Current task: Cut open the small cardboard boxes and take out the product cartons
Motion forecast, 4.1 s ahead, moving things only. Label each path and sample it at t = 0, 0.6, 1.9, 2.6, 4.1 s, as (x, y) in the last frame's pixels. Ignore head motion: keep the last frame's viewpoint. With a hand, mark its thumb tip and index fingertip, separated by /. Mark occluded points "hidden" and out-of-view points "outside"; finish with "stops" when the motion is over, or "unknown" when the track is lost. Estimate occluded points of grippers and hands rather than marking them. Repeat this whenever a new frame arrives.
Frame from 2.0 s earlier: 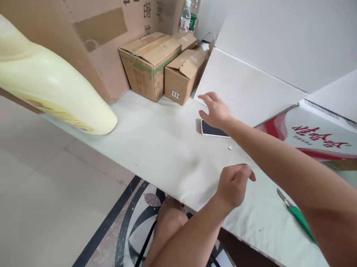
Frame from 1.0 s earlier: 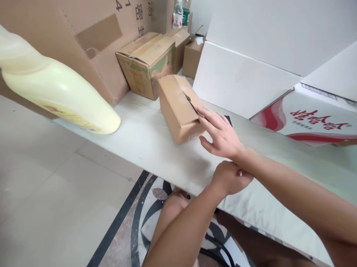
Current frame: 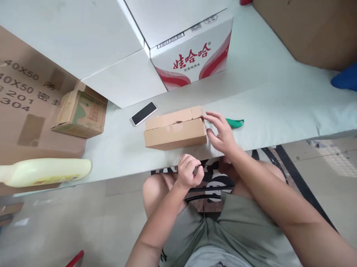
green utility knife: (233, 123) (233, 123) (233, 123) (233, 123) (242, 113)
left hand: (200, 166)/(200, 168) (150, 151)/(153, 155) (131, 144)/(135, 149) (126, 149)/(129, 156) (149, 142)/(150, 128)
right hand: (210, 129)/(201, 119) (219, 124)/(217, 116) (153, 223)/(153, 222) (142, 201)/(143, 203) (240, 125)/(244, 108)

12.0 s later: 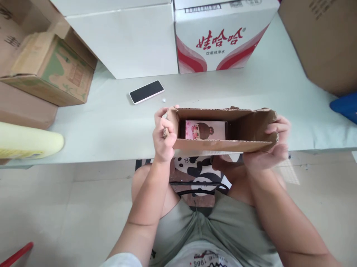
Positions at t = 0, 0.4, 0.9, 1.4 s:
small plain cardboard box: (222, 132) (223, 140) (209, 145) (206, 147)
pink product carton: (205, 131) (199, 140) (193, 146) (204, 139)
left hand: (175, 137)/(174, 132) (181, 151)/(177, 144) (182, 152)/(175, 149) (182, 153)/(176, 149)
right hand: (284, 145)/(260, 119) (275, 154)/(260, 133) (224, 153)/(226, 148) (215, 133)/(217, 132)

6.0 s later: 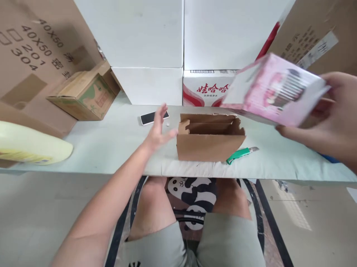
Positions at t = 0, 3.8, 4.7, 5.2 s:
small plain cardboard box: (210, 138) (271, 112) (255, 90) hidden
pink product carton: (276, 90) (223, 91) hidden hidden
left hand: (179, 133)/(169, 103) (170, 120)/(173, 123) (166, 119)/(169, 122) (169, 119)/(172, 122)
right hand: (257, 118)/(285, 79) (266, 132)/(321, 120) (247, 103)/(285, 94) unknown

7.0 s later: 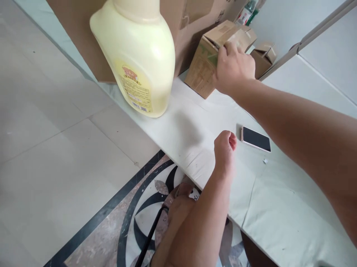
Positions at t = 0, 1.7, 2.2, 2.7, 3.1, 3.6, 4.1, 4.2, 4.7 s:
green-printed coconut cardboard box: (215, 59) (217, 84) (272, 184) (320, 221) (275, 182) (267, 173) (282, 194) (285, 196) (274, 186)
left hand: (229, 133)/(233, 141) (240, 136)/(241, 151) (351, 179)/(316, 163) outside/(353, 203) (334, 203)/(327, 184) (334, 208)/(324, 189) outside/(350, 211) outside/(347, 208) outside/(337, 201)
right hand: (216, 73)/(221, 56) (236, 123)/(257, 94) outside unknown

